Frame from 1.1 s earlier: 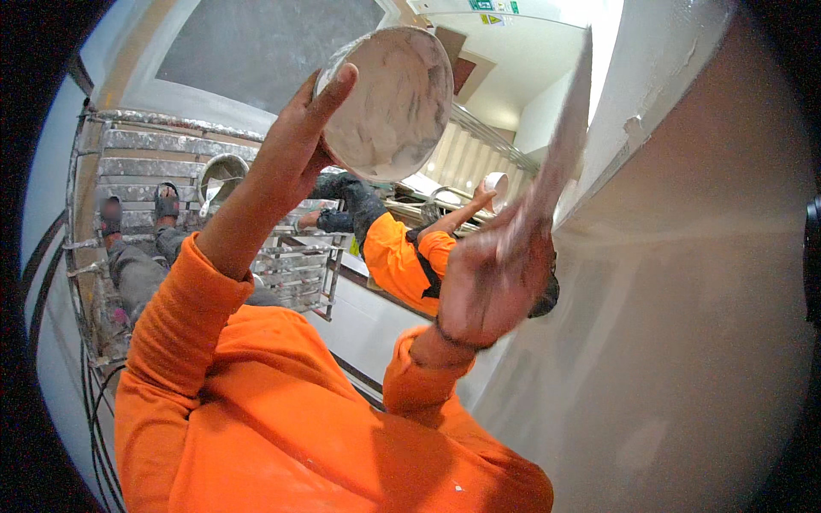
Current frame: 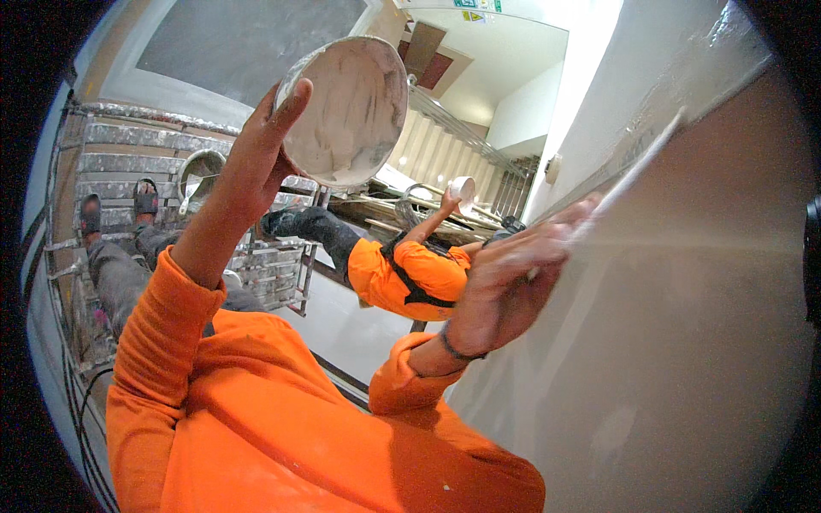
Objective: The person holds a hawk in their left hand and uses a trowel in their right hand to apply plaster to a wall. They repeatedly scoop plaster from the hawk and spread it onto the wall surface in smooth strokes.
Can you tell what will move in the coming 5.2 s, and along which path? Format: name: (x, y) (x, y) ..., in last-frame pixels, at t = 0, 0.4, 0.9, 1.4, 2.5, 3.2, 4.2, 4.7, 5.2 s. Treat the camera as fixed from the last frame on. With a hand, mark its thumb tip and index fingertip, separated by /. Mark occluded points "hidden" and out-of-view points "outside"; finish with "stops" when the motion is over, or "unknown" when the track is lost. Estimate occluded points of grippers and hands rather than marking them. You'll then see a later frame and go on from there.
white plaster bowl: (341, 112) (333, 103) (272, 111) (250, 105) (253, 118) (237, 129) (204, 140) (205, 132) (210, 135)
flat plaster scraper: (618, 183) (565, 150) (580, 111) (598, 163) (593, 166) (560, 187) (574, 159) (497, 126) (610, 222)
left hand: (302, 81)/(315, 83) (292, 72)/(306, 77) (216, 92)/(237, 91) (186, 90)/(215, 85) (189, 101)/(217, 94) (178, 111)/(209, 103) (145, 134)/(171, 125) (139, 130)/(172, 120) (147, 129)/(180, 121)
right hand: (568, 253)/(586, 203) (555, 177)/(560, 143) (568, 142)/(575, 96) (561, 250)/(576, 190) (548, 213)/(556, 175) (545, 243)/(557, 204) (574, 163)/(584, 122) (486, 213)/(495, 140) (562, 297)/(580, 244)

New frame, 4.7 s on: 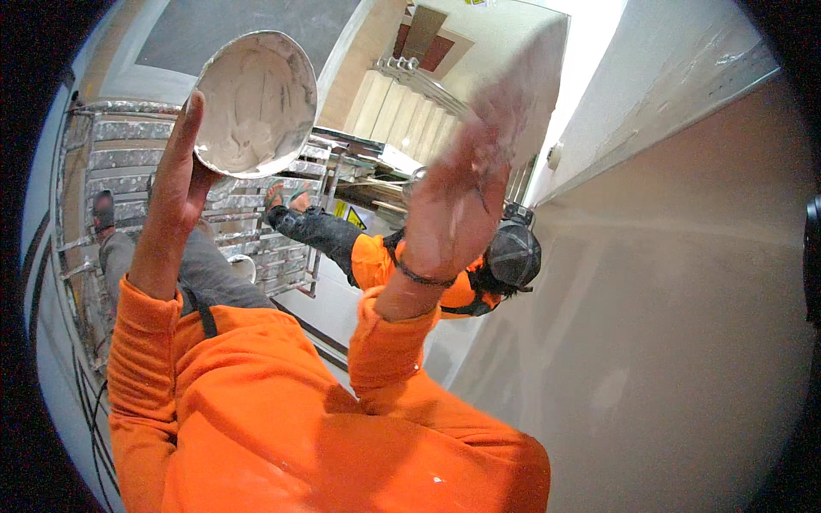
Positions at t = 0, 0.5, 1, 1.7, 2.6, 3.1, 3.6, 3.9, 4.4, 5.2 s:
flat plaster scraper: (521, 96) (608, 171) (590, 155) (614, 141) (546, 152) (580, 217) (619, 129) (553, 142) (566, 174) (587, 96)
right hand: (517, 158)/(518, 107) (575, 232)/(585, 191) (554, 200)/(556, 171) (569, 202)/(580, 166) (527, 192)/(530, 163) (538, 233)/(550, 203) (578, 194)/(597, 155) (533, 203)/(542, 164) (549, 210)/(560, 172) (560, 175)/(567, 126)

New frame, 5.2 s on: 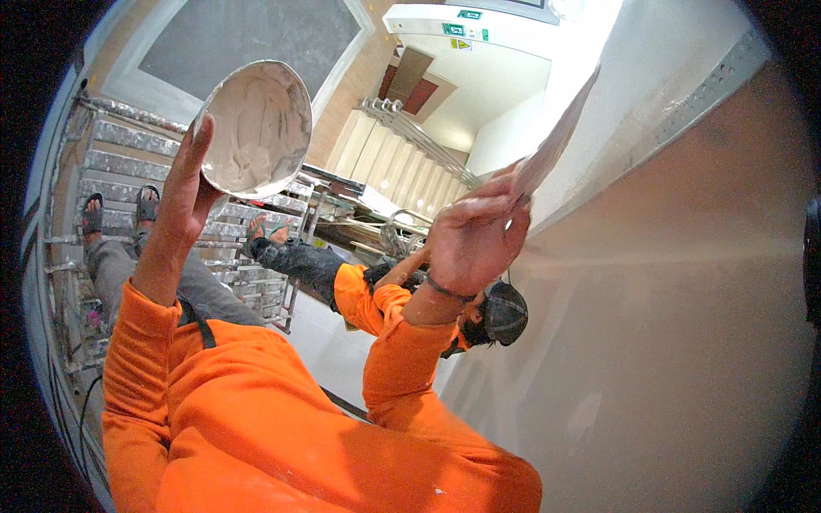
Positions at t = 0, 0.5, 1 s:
flat plaster scraper: (554, 141) (544, 169) (559, 216)
left hand: (207, 118)/(215, 113) (205, 113)/(216, 109) (188, 126)/(205, 109)
right hand: (528, 212)/(536, 169) (525, 237)/(540, 190) (524, 272)/(550, 220)

